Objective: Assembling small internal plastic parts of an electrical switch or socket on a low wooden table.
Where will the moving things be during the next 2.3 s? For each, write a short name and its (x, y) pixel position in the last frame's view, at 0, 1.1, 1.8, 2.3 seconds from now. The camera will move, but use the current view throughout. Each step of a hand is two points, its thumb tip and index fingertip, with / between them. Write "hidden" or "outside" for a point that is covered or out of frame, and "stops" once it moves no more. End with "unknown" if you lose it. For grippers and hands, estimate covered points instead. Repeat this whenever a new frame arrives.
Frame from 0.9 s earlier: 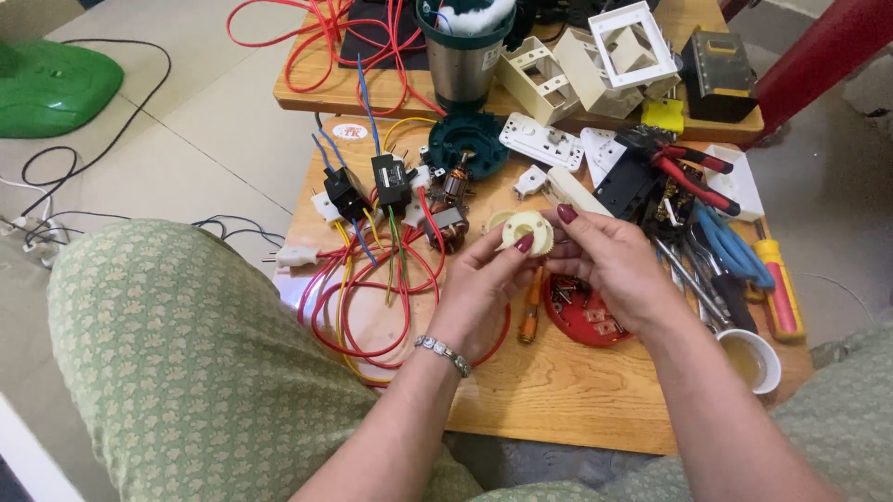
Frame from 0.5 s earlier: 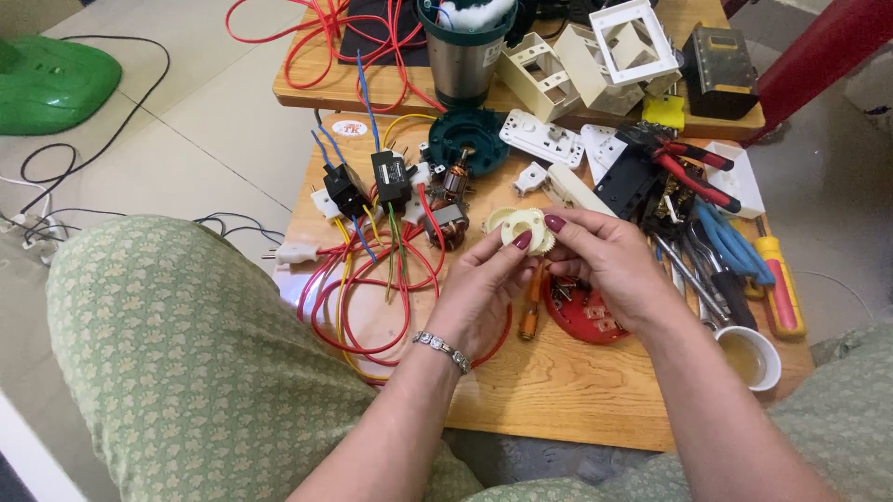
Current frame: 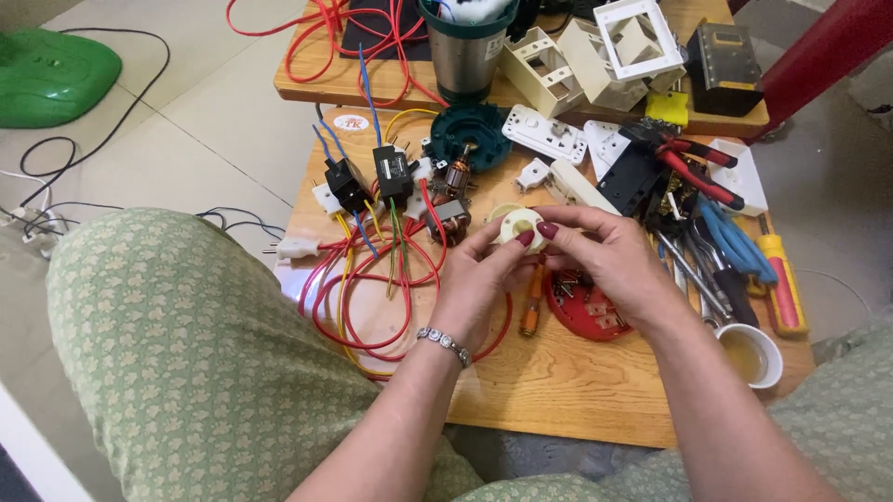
cream round plastic cover plate with center hole: (522, 229) (537, 241) (572, 214) (570, 216)
left hand: (530, 234)/(510, 217) (555, 257)/(528, 230) (526, 246)/(522, 227) (523, 244)/(520, 223)
right hand: (542, 231)/(539, 212) (555, 231)/(556, 228) (590, 209)/(595, 216) (587, 213)/(593, 217)

